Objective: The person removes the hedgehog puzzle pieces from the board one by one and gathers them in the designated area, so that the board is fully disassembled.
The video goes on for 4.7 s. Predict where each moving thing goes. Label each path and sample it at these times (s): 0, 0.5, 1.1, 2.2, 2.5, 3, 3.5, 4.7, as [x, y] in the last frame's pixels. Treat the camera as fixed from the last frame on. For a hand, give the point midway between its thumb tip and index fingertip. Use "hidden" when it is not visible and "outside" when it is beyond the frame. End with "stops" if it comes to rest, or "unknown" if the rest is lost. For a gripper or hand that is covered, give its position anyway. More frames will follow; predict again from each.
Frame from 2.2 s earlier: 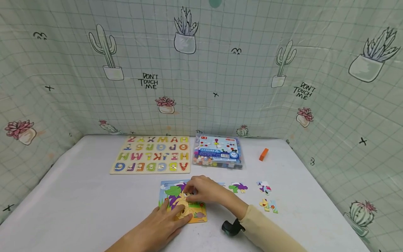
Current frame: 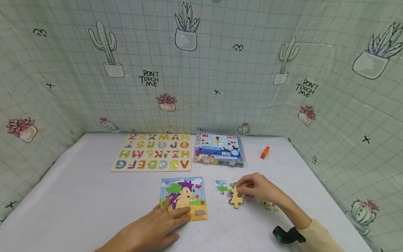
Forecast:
cream hedgehog torso puzzle piece: [236, 198] [245, 203] stops
right hand: [237, 188] [245, 193] [245, 194] [190, 190] [182, 188] [174, 195] stops

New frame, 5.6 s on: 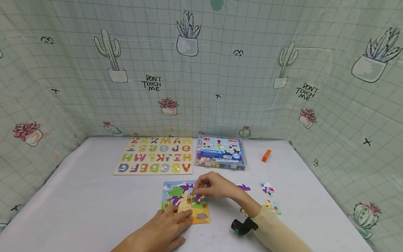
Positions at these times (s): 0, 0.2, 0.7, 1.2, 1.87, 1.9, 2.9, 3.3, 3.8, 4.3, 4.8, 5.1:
puzzle piece with purple spikes and red flowers: [195, 198] [205, 199] [222, 204] [223, 203] [223, 203] [223, 203] hidden hidden hidden hidden hidden hidden
right hand: [197, 191] [206, 191] [222, 198] [223, 197] [225, 199] [224, 199] [209, 203] [200, 208] [197, 208] stops

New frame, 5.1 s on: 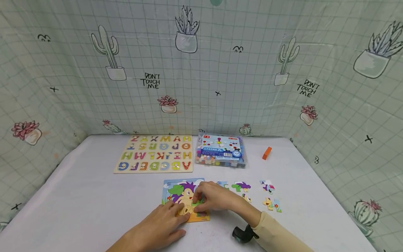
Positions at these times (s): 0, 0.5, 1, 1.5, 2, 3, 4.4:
green and orange corner puzzle piece with a rock: [201, 212] [200, 210] [220, 201] [269, 219] [284, 225] stops
left hand: [191, 224] [191, 223] [191, 222] [192, 221] [192, 221] [186, 219] [175, 222]
right hand: [196, 205] [197, 202] [220, 192] [266, 207] [279, 213] [238, 205] [188, 207]

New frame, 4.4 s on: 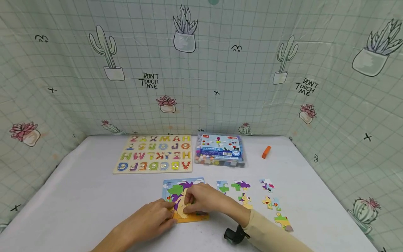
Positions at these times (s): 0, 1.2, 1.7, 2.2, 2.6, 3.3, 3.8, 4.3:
orange and cream hedgehog belly puzzle piece: [185, 212] [203, 218] [220, 209] [240, 209] [251, 214] stops
right hand: [187, 207] [196, 209] [220, 199] [238, 199] [242, 204] [243, 214] [235, 206] [195, 207]

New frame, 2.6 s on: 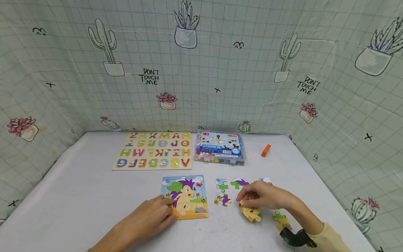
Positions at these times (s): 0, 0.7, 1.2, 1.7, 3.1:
left hand: [175, 218] [177, 216] [177, 215] [172, 215] [165, 223]
right hand: [242, 202] [242, 212] [235, 204] [194, 205] [173, 199]

